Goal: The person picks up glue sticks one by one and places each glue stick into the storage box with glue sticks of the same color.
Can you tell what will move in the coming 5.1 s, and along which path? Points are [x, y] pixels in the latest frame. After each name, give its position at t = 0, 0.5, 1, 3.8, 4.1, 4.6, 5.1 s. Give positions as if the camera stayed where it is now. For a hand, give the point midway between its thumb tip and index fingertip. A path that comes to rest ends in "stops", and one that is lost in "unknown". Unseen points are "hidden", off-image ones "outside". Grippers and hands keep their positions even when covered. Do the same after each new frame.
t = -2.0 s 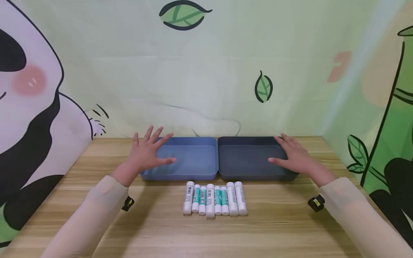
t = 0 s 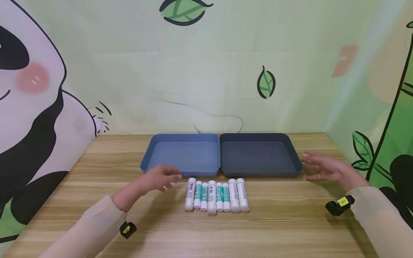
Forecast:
white glue stick: [190, 194] [190, 194] [190, 194] [187, 194] [186, 193] [182, 190] [178, 179]
left hand: [181, 173] [180, 179] [182, 180] [188, 184] [187, 183] [184, 180] [180, 170]
right hand: [295, 151] [288, 154] [287, 157] stops

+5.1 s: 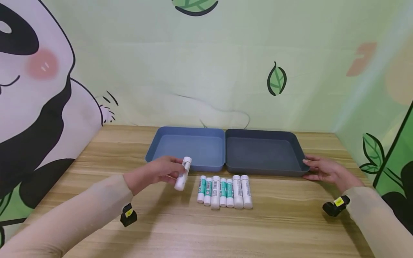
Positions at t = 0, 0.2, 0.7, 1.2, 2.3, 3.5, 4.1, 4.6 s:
white glue stick: [183, 173] [183, 165] [179, 146] [175, 131] [172, 125] [172, 141] [171, 143] [170, 144]
left hand: [185, 165] [185, 157] [181, 140] [178, 126] [176, 122] [174, 139] [171, 141] [171, 142]

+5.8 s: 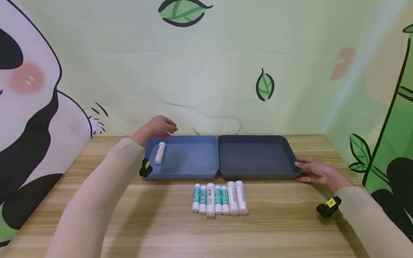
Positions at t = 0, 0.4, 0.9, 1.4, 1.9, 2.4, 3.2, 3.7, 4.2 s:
left hand: [177, 128] [186, 125] [190, 130] [191, 143] [192, 158] [194, 169] [193, 185] stops

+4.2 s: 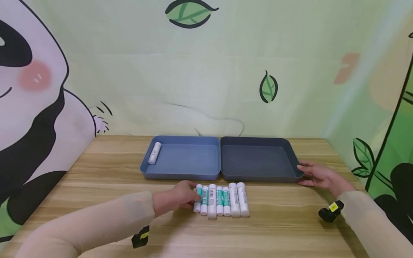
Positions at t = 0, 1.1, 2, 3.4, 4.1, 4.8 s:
green and white glue stick: [198, 199] [196, 198] [200, 172] [218, 123] [236, 133] [241, 142]
left hand: [197, 188] [196, 189] [199, 165] [215, 120] [231, 129] [238, 139]

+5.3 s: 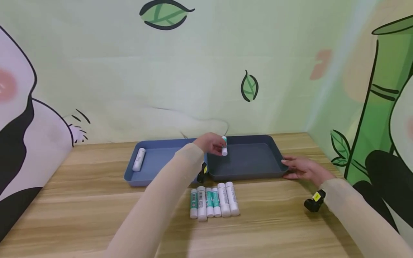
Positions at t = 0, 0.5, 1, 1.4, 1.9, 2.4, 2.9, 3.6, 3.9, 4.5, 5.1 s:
green and white glue stick: [224, 145] [223, 152] [223, 156] [222, 154] [269, 150] stops
left hand: [222, 145] [220, 151] [221, 152] [220, 147] [220, 126] [212, 126] [197, 140] [183, 159] [182, 166] [185, 180] [188, 189]

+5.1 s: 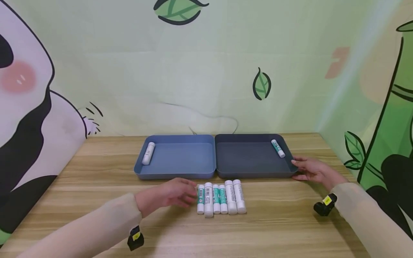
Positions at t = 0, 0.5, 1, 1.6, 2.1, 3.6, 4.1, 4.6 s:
green and white glue stick: [201, 199] [201, 199] [201, 199] [200, 200] [199, 199] [205, 145] [212, 116] [222, 103]
left hand: [196, 185] [199, 187] [200, 189] [200, 190] [199, 189] [204, 136] [210, 112] [219, 100]

